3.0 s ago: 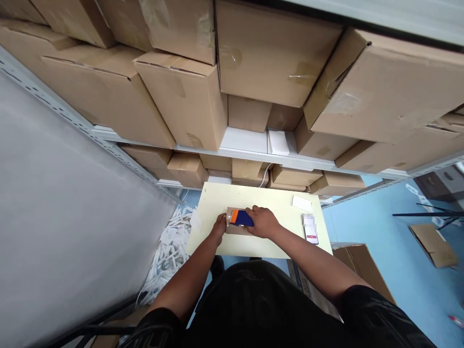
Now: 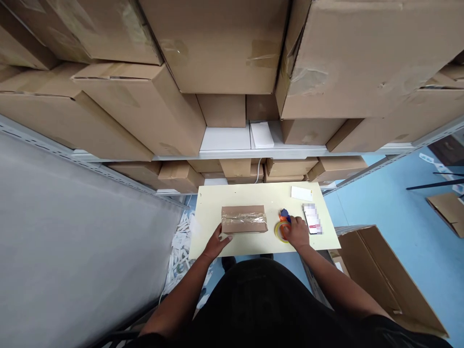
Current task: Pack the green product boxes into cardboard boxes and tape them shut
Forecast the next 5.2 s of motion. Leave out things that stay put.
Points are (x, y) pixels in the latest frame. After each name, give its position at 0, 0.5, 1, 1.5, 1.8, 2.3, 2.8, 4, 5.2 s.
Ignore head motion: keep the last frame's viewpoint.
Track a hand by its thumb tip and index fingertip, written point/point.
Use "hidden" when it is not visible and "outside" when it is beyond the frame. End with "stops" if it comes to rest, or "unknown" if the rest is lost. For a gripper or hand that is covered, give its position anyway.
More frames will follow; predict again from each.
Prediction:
blue and orange tape dispenser: (283, 225) (287, 223) (285, 225) (288, 231) (291, 231) (285, 235) hidden (265, 213) (272, 216)
small cardboard box: (244, 219) (246, 213) (249, 212) (249, 212) (249, 212) (247, 207) (243, 208) (243, 215) (244, 221)
left hand: (230, 234)/(224, 220) (230, 219)/(230, 218) (235, 230)/(237, 229) (281, 216)/(277, 226) (283, 222)/(283, 226) (277, 208)/(273, 211) (269, 211)/(271, 210) (246, 239)/(243, 213) (240, 243)/(249, 222)
right hand: (284, 226)/(287, 219) (264, 214)/(265, 216) (289, 228)/(293, 227) (293, 238)/(294, 224) (292, 242)/(294, 227) (285, 238)/(286, 228) unknown

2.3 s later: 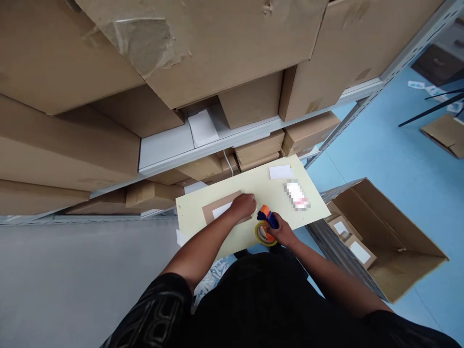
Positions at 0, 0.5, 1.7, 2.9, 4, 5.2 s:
blue and orange tape dispenser: (267, 226) hidden (245, 207) (253, 209) (251, 203) (252, 222)
small cardboard box: (222, 210) (222, 209) (223, 216) (226, 222) (226, 216) (223, 215)
left hand: (253, 201)/(252, 204) (250, 203)/(252, 202) (231, 240)/(221, 216) (226, 246)/(230, 223) (234, 242)/(230, 219) (238, 241)/(228, 220)

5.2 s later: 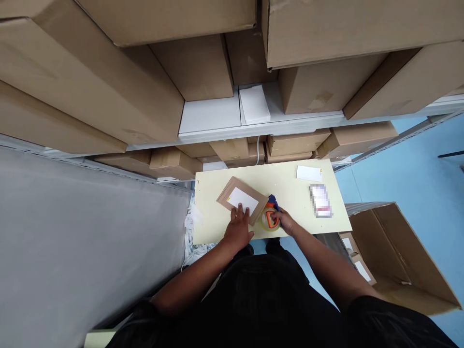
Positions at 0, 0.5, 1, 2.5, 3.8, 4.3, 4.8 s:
blue and orange tape dispenser: (271, 215) (272, 211) (270, 207) (285, 229) (287, 217) (264, 169) (212, 114)
left hand: (252, 230)/(247, 206) (245, 220)/(241, 200) (250, 236)/(246, 209) (257, 221)/(249, 199) (237, 194)/(233, 182) (216, 241)/(218, 233) (215, 248)/(217, 239)
right hand: (273, 216)/(270, 211) (276, 214)/(271, 207) (272, 209)/(269, 203) (285, 231)/(285, 221) (293, 219)/(297, 216) (269, 173)/(271, 163) (204, 109)/(215, 104)

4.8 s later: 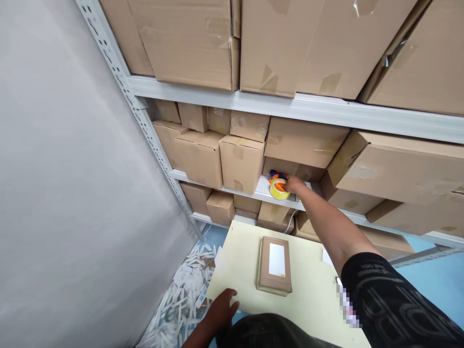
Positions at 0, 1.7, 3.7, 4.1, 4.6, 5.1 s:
small cardboard box: (275, 265) (286, 264) stops
left hand: (236, 305)/(238, 295) (265, 252)/(266, 258) (261, 259)/(261, 259) (318, 259)/(317, 261) (331, 260)/(333, 256) (329, 255)/(330, 258)
right hand: (278, 182)/(284, 182) (312, 262)/(305, 266) unknown

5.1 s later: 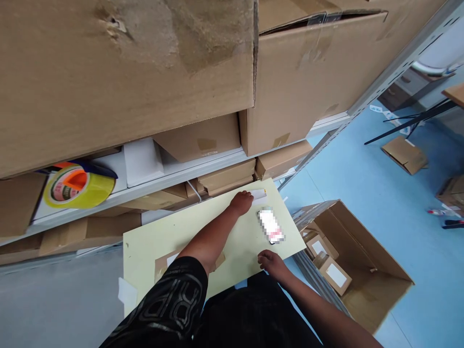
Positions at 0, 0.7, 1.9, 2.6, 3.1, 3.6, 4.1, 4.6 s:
white shipping label: (257, 194) (239, 199) (218, 212) (184, 265) outside outside (158, 323) (150, 347)
left hand: (249, 203)/(251, 203) (234, 198)/(234, 198) (213, 210)/(213, 215) (135, 320)/(147, 307) outside outside outside (148, 343)/(152, 341)
right hand: (259, 258)/(258, 260) (252, 213)/(249, 207) (250, 206)/(244, 194) (173, 272)/(181, 265) outside/(139, 333) outside/(147, 337) (157, 327)/(172, 309) (149, 333)/(157, 334)

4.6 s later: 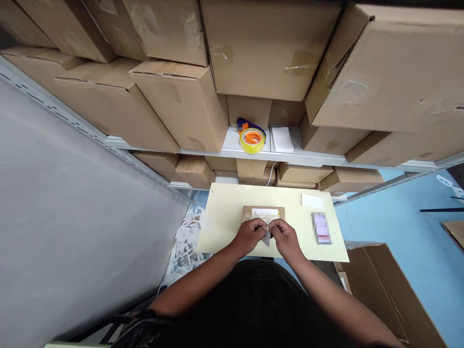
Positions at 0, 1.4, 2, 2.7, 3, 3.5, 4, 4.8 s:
white shipping label: (267, 234) (264, 218) (264, 221) stops
left hand: (264, 231)/(264, 233) (241, 221)/(242, 219) (252, 221)/(251, 216) (253, 221)/(251, 220) (254, 220)/(251, 220) (255, 219)/(252, 221) (254, 219)/(253, 222) (255, 221)/(252, 218)
right hand: (270, 225)/(270, 230) (277, 224)/(277, 222) (276, 222)/(278, 222) (276, 222)/(278, 227) stops

